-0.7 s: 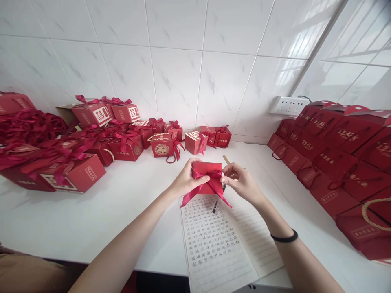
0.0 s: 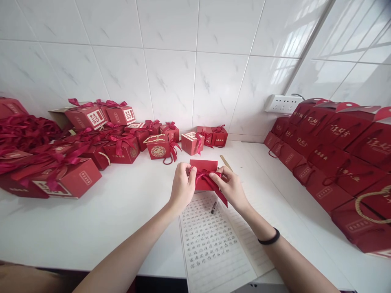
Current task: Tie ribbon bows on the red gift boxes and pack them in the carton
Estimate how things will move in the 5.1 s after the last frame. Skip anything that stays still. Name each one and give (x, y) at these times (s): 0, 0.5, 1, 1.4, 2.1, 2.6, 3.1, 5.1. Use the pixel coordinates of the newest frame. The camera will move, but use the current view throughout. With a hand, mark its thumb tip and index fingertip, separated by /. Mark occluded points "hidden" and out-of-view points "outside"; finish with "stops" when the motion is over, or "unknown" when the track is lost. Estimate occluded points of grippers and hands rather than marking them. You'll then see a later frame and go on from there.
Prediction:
red gift box with ribbon bow: (203, 175) (205, 175) (204, 174) (205, 174) (206, 173) (215, 175) (199, 179) hidden
left hand: (193, 167)/(191, 172) (191, 168)/(189, 170) (189, 167)/(188, 170) (191, 167)/(191, 169) (193, 165)/(192, 169) (217, 204)/(227, 207) (198, 205)/(191, 152) unknown
right hand: (210, 172)/(216, 179) (213, 169)/(220, 179) (215, 168)/(223, 179) (221, 163)/(224, 175) (205, 186)/(219, 154) (215, 203)/(241, 160) (219, 206)/(223, 158) unknown

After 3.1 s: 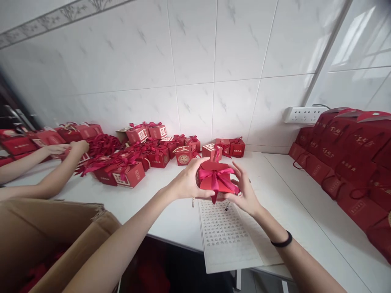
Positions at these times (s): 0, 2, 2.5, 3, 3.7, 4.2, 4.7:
red gift box with ribbon bow: (215, 178) outside outside hidden hidden hidden hidden
clear pen with black grip: (227, 205) hidden hidden (279, 228) (265, 219) (258, 217) (257, 216)
left hand: (213, 193)/(208, 156) outside unknown

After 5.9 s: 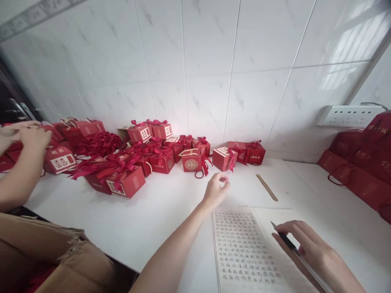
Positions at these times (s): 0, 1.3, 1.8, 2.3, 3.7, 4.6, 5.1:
red gift box with round gold emblem and ribbon: (192, 161) (211, 161) (233, 177) (254, 185) (239, 193) (241, 195) (242, 196)
clear pen with black grip: (302, 260) (300, 246) stops
left hand: (227, 183)/(228, 180) (200, 165)/(205, 170) (228, 179)/(228, 179) unknown
right hand: (276, 232)/(275, 232) (271, 199)/(266, 196) (247, 200)/(258, 176) (249, 202)/(277, 171) (252, 204)/(273, 217) (263, 186)/(258, 195) (262, 187)/(259, 197)

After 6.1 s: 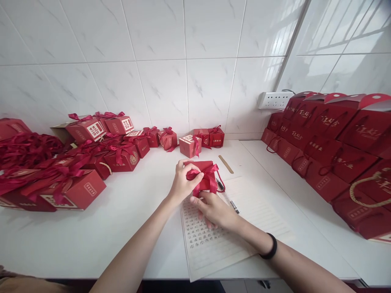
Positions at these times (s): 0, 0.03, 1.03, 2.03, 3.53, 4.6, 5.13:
left hand: (201, 173)/(200, 175) (201, 173)/(200, 175) (200, 175)/(200, 175) (200, 175)/(200, 174) (191, 168)/(191, 175) (188, 168)/(189, 176) (186, 170)/(188, 176)
right hand: (188, 198)/(198, 208) (187, 198)/(197, 208) (181, 212)/(182, 225) (211, 190)/(226, 196) (210, 172)/(213, 178) (212, 169)/(214, 176) (215, 169)/(217, 175)

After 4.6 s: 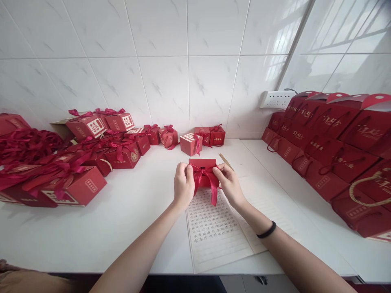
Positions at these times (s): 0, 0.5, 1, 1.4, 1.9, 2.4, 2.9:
red gift box with round gold emblem and ribbon: (203, 173) (204, 174) (205, 174) (205, 173) (206, 173) (207, 168) (208, 166)
left hand: (189, 165)/(190, 173) (187, 167)/(189, 174) (192, 165)/(190, 174) (189, 166)/(189, 175) (190, 167)/(188, 176) (201, 174)/(202, 175) (196, 180)/(185, 142)
right hand: (214, 166)/(215, 174) (216, 167)/(217, 173) (217, 167)/(220, 175) (217, 165)/(221, 175) (213, 183)/(219, 156) (208, 184)/(221, 151) (208, 184)/(227, 147)

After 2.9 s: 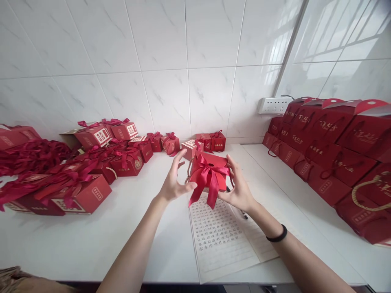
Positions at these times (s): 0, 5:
clear pen with black grip: (243, 214) (244, 180)
right hand: (210, 191)/(226, 155) (232, 179)/(238, 183)

